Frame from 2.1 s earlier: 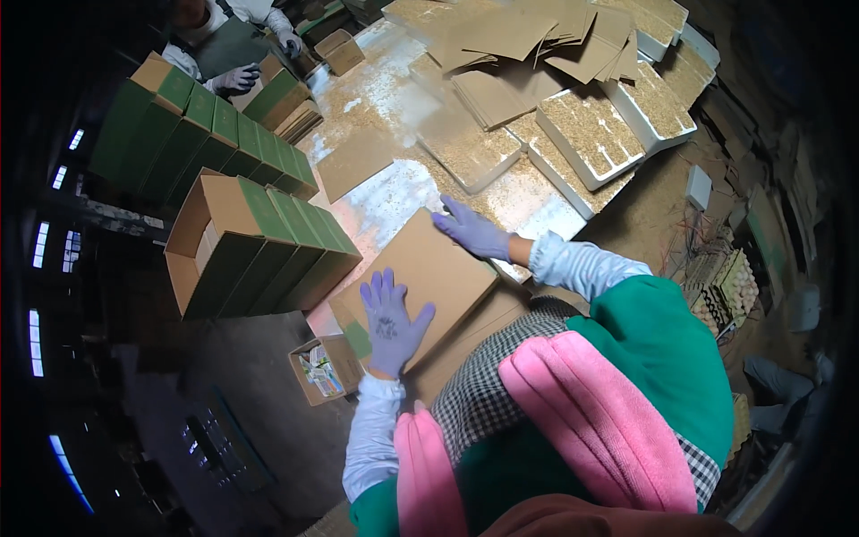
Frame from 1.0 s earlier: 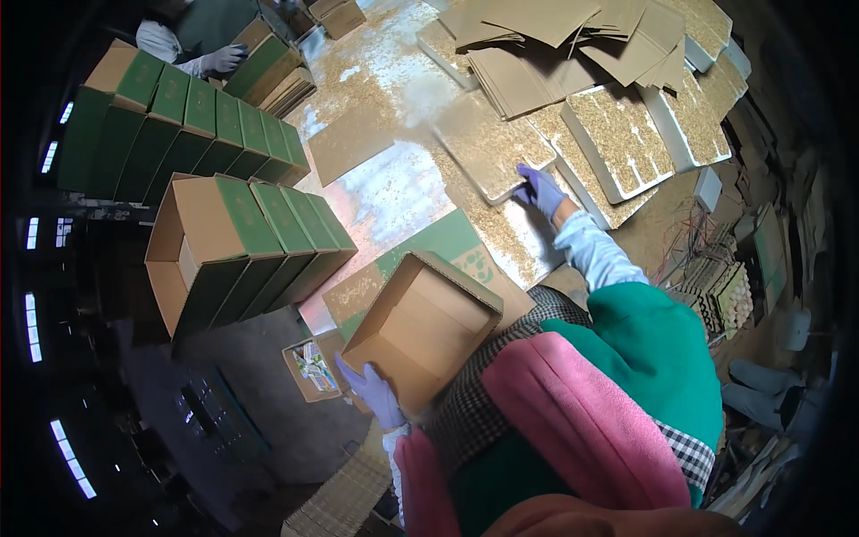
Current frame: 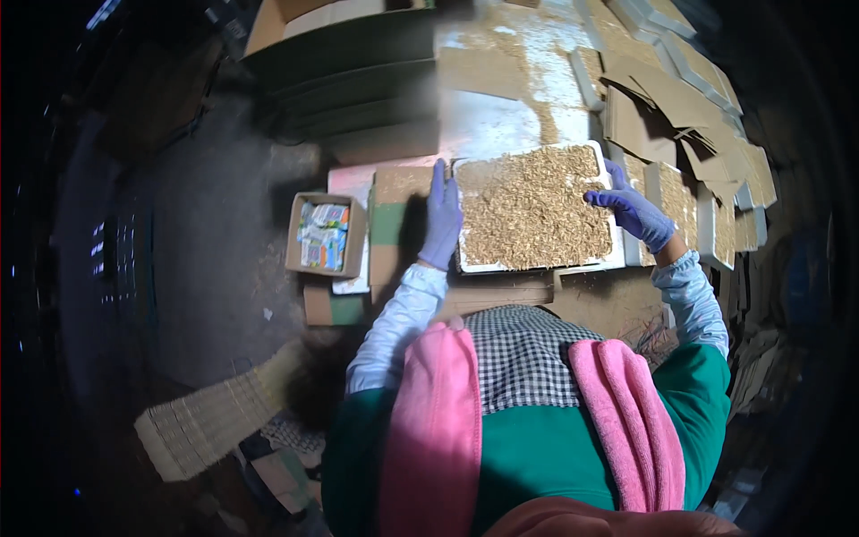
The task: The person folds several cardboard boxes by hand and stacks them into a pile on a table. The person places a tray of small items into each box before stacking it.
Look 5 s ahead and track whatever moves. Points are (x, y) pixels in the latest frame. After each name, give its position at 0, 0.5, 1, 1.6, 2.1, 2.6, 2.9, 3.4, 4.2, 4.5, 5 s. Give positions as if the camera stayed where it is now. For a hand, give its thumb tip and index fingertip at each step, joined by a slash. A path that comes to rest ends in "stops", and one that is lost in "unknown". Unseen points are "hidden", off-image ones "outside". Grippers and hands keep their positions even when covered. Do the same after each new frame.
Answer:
green and brown cardboard box: (517, 275) (504, 222) (488, 236) (488, 236) (508, 229) (492, 228) (486, 222) outside outside stops
green and brown cardboard box: (405, 235) (405, 235) (405, 235) (405, 235) (405, 235) (405, 235) (405, 235) (405, 235) (482, 239) (504, 227) (562, 186)
white foam tray with husks: (534, 208) (505, 222) (530, 229) (530, 229) hidden hidden hidden hidden hidden hidden hidden
brown cardboard sheet: (638, 128) (638, 128) (626, 129) (598, 161) (522, 225) (495, 223) (480, 227) outside hidden hidden hidden
small colorful leaflet: hidden (323, 212) (507, 215) hidden hidden hidden hidden hidden hidden hidden hidden
left hand: (453, 181)/(439, 159) (339, 213)/(325, 221) (494, 224)/(485, 208) (455, 168)/(437, 142) (530, 248)/(531, 228) (468, 233)/(447, 204) (473, 232)/(446, 217) (294, 73)/(277, 67) (435, 292)/(409, 274) (461, 286)/(432, 246) (455, 222)/(439, 194)
right hand: (592, 199)/(588, 174) (559, 214)/(565, 188) (609, 152)/(626, 128) (628, 142)/(620, 140) (491, 200)/(480, 174) (549, 221)/(542, 193) (540, 220)/(552, 187) outside (553, 278)/(580, 250) (571, 280)/(596, 238) (646, 214)/(662, 193)

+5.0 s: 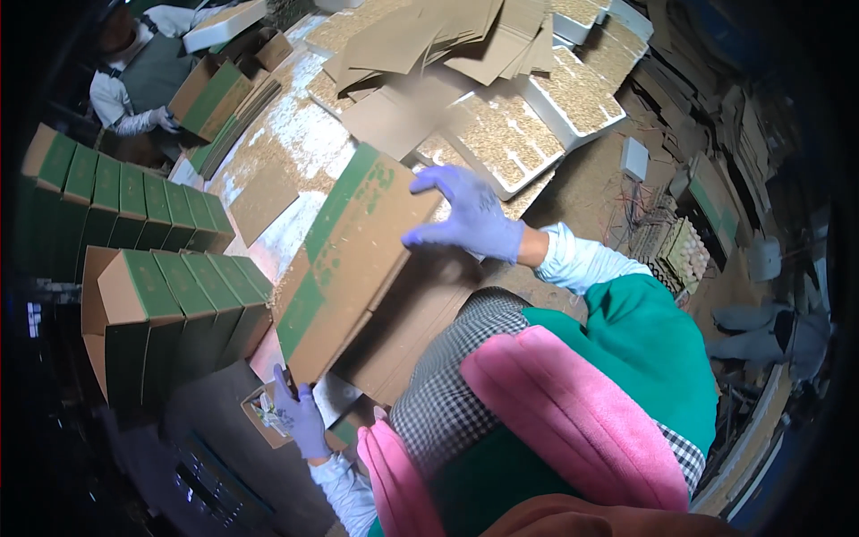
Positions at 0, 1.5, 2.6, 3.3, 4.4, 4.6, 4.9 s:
green and brown cardboard box: (356, 262) (343, 315) (359, 304) (329, 317) (355, 310) stops
white foam tray with husks: (574, 97) (574, 97) (571, 96) (383, 231) (364, 302) stops
brown cardboard sheet: hidden hidden (379, 140) (379, 140) (361, 144) (389, 136) (342, 137)
small colorful leaflet: hidden hidden hidden hidden (263, 404) (277, 345) (360, 328)
left hand: (302, 379)/(282, 366) (350, 304)/(343, 290) (307, 351)/(286, 343) (297, 313)/(283, 306) (262, 410)/(267, 413) (281, 360)/(282, 360) (316, 345)/(296, 336)
right hand: (413, 239)/(421, 188) (401, 272)/(389, 229) (588, 118)/(589, 119) (434, 184)/(426, 155) (359, 181)/(355, 154) (400, 158)/(395, 137) (371, 148)/(368, 103)

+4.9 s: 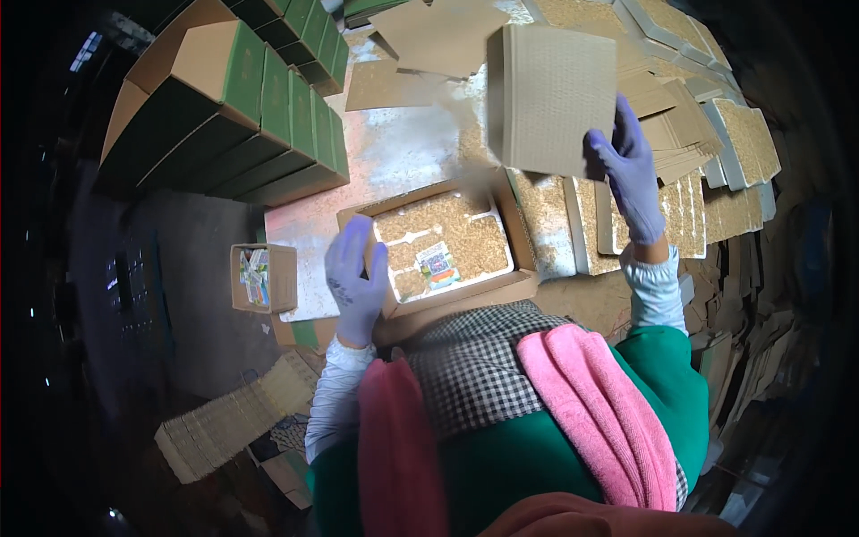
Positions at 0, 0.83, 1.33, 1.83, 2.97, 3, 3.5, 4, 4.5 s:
green and brown cardboard box: (436, 252) (439, 243) (434, 90) (143, 67) (170, 64) stops
green and brown cardboard box: (352, 288) (352, 288) (352, 288) (352, 288) (491, 231) (479, 223) (482, 246) (422, 225) (430, 230)
brown cardboard sheet: (553, 101) (439, 241) (427, 107) hidden hidden hidden hidden hidden hidden
left hand: (380, 250)/(367, 227) (416, 256)/(389, 229) (232, 154)/(180, 153) (156, 143)/(145, 146) (367, 234)/(354, 202) (386, 226)/(365, 184) (421, 249)/(417, 215) (359, 235)/(332, 194) (360, 246)/(339, 220)
right hand: (584, 137)/(598, 99) (477, 252)/(477, 223) (531, 112)/(501, 107) (183, 1)/(208, 15) (526, 149)/(525, 131) (522, 140)/(529, 124) (539, 197)/(558, 168) (481, 214)/(485, 198) (557, 229)/(574, 214)

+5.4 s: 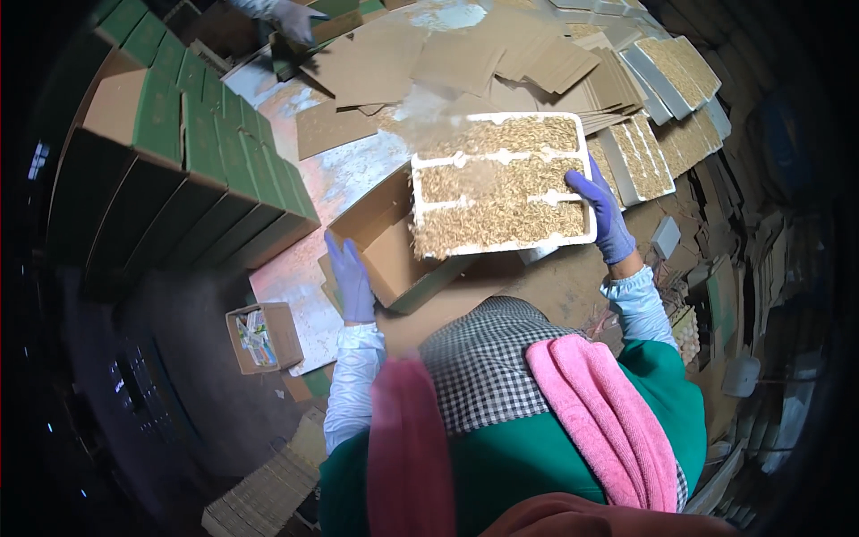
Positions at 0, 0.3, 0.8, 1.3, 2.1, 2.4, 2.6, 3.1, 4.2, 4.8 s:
green and brown cardboard box: (389, 248) (416, 305) (429, 247) (420, 240) (420, 240) (420, 240) (411, 249) (355, 55) (84, 131) (84, 131)
green and brown cardboard box: (429, 311) (429, 311) (429, 311) (429, 311) (429, 311) (429, 311) (429, 311) (429, 311) (418, 272) (418, 247)
white foam tray with husks: (503, 185) (423, 230) (435, 242) (423, 248) hidden hidden hidden hidden hidden hidden
brown cardboard sheet: (485, 120) (485, 120) (485, 120) (487, 120) (413, 244) (422, 241) (422, 241) (345, 53) hidden hidden
small colorful leaflet: hidden hidden (259, 324) (260, 285) hidden hidden hidden hidden hidden hidden
left hand: (349, 242)/(328, 231) (353, 247)/(335, 229) (261, 322)/(255, 325) (266, 300)/(265, 304) (421, 277)/(411, 246) (359, 278)/(341, 258) (393, 262)/(358, 257) (132, 224)/(102, 238) (404, 350)/(367, 321) (403, 262)/(383, 222)
right hand: (574, 175)/(565, 146) (463, 197)/(461, 157) (462, 222)/(474, 190) (485, 137)/(498, 119) (476, 242)/(456, 214) (473, 201)/(470, 179) (454, 242)/(440, 208) (450, 67)/(437, 47) (500, 294)/(506, 239) (420, 187)/(446, 136)

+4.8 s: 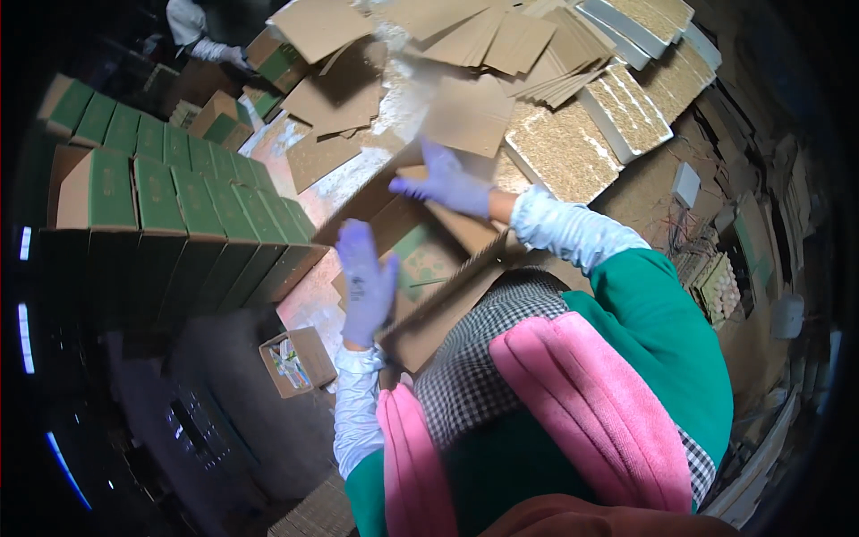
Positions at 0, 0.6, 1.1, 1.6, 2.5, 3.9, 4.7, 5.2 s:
green and brown cardboard box: (409, 255) (425, 258) (413, 212) (417, 251) (386, 271) (418, 248) (418, 248) (434, 244)
white foam tray with husks: (628, 110) (628, 110) (628, 110) (628, 114) (454, 203) (436, 248) hidden hidden
brown cardboard sheet: hidden hidden hidden hidden hidden (473, 95) (428, 244) (439, 244)
left hand: (400, 271)/(375, 237) (398, 262)/(390, 251) (350, 295)/(347, 280) (359, 293)/(329, 283) (361, 241)/(342, 232) (284, 346)/(285, 349) (436, 287)/(424, 267) (421, 264)/(390, 266)
right hand: (398, 198)/(416, 142) (452, 232)/(443, 187) (392, 268)/(382, 227) (648, 124)/(663, 151) (497, 163)/(497, 131) (497, 105)/(488, 89) (473, 228)/(461, 212) (468, 224)/(468, 174)

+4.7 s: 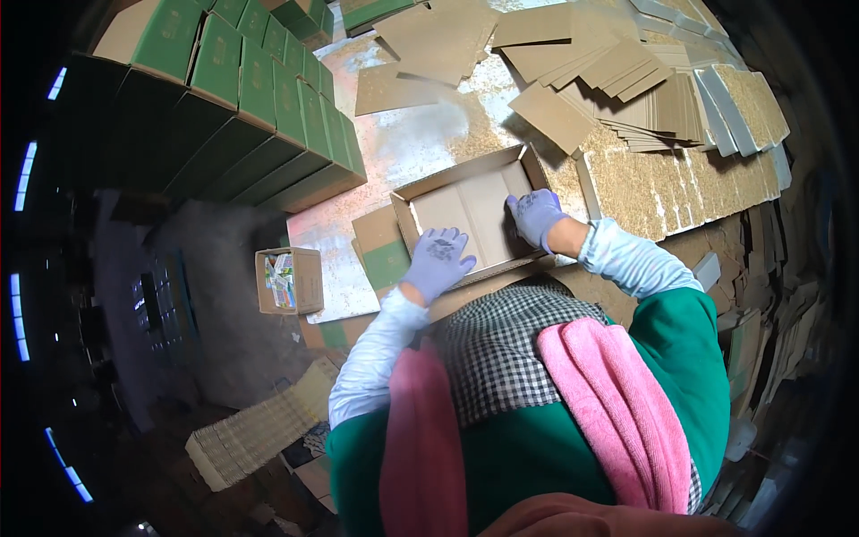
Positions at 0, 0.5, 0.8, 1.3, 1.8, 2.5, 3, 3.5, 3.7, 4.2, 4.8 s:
green and brown cardboard box: (472, 215) (479, 220) (446, 156) hidden hidden (109, 27) stops
green and brown cardboard box: (383, 252) (383, 252) (383, 252) (383, 252) (383, 252) (459, 225) (452, 210) (455, 210) (455, 221) (438, 222) (474, 191)
brown cardboard sheet: (472, 217) (480, 222) (446, 160) hidden hidden hidden hidden hidden hidden hidden hidden
left hand: (465, 262)/(461, 238) (456, 233)/(423, 221) (350, 182)/(327, 159) (105, 147)/(94, 143) (315, 233)/(284, 205) (394, 291)/(380, 273) (432, 296)/(402, 271) (358, 231)/(348, 204) (446, 245)/(435, 200) (446, 228)/(444, 202) (355, 235)/(351, 221)
right hand: (522, 222)/(516, 203) (518, 216)/(537, 170) (519, 137)/(508, 124) unknown

